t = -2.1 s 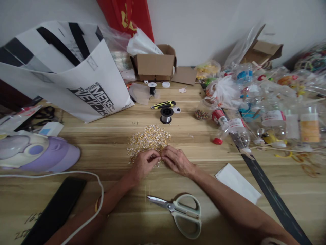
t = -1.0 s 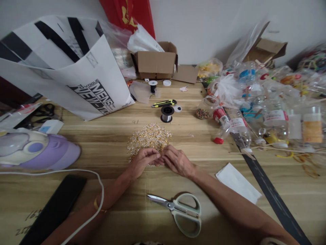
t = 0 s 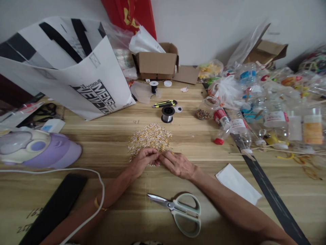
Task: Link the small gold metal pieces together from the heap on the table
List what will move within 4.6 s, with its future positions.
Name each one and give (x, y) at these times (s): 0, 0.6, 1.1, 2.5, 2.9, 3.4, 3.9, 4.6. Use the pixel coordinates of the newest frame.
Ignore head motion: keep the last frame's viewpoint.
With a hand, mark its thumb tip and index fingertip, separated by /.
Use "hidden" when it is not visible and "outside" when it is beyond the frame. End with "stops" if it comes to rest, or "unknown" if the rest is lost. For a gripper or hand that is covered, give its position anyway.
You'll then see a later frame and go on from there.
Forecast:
right hand: (164, 162)/(160, 161) (163, 159)/(162, 155) (162, 157)/(161, 157) (162, 157)/(163, 159) (161, 156)/(164, 157) (162, 155)/(163, 156) (161, 158)/(162, 158) (164, 151)/(162, 152)

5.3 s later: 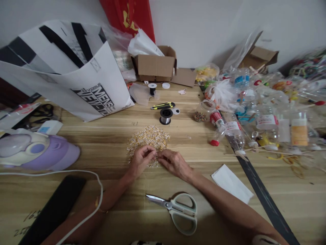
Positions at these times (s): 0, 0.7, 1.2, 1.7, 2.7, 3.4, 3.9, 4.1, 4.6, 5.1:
left hand: (157, 151)/(155, 154) (156, 151)/(155, 152) (156, 152)/(155, 154) (159, 154)/(156, 155) (161, 157)/(159, 156) (159, 153)/(156, 156) (158, 153)/(155, 155) (158, 155)/(156, 156) stops
right hand: (159, 161)/(157, 159) (160, 158)/(160, 160) (161, 156)/(160, 158) (161, 156)/(160, 159) (162, 156)/(160, 158) (162, 155)/(161, 158) (163, 157)/(162, 160) (164, 152)/(164, 155) (167, 150)/(167, 153) (164, 154)/(163, 157)

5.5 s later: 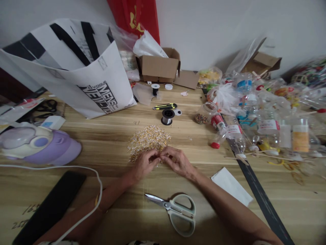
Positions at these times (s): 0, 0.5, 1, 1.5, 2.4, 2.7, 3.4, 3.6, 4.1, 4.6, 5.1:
right hand: (162, 158)/(161, 160) (162, 158)/(161, 160) (161, 160)/(159, 161) (165, 155)/(162, 150) (163, 157)/(160, 159) (163, 159)/(161, 159) (161, 163)/(159, 163) (162, 159)/(159, 157) stops

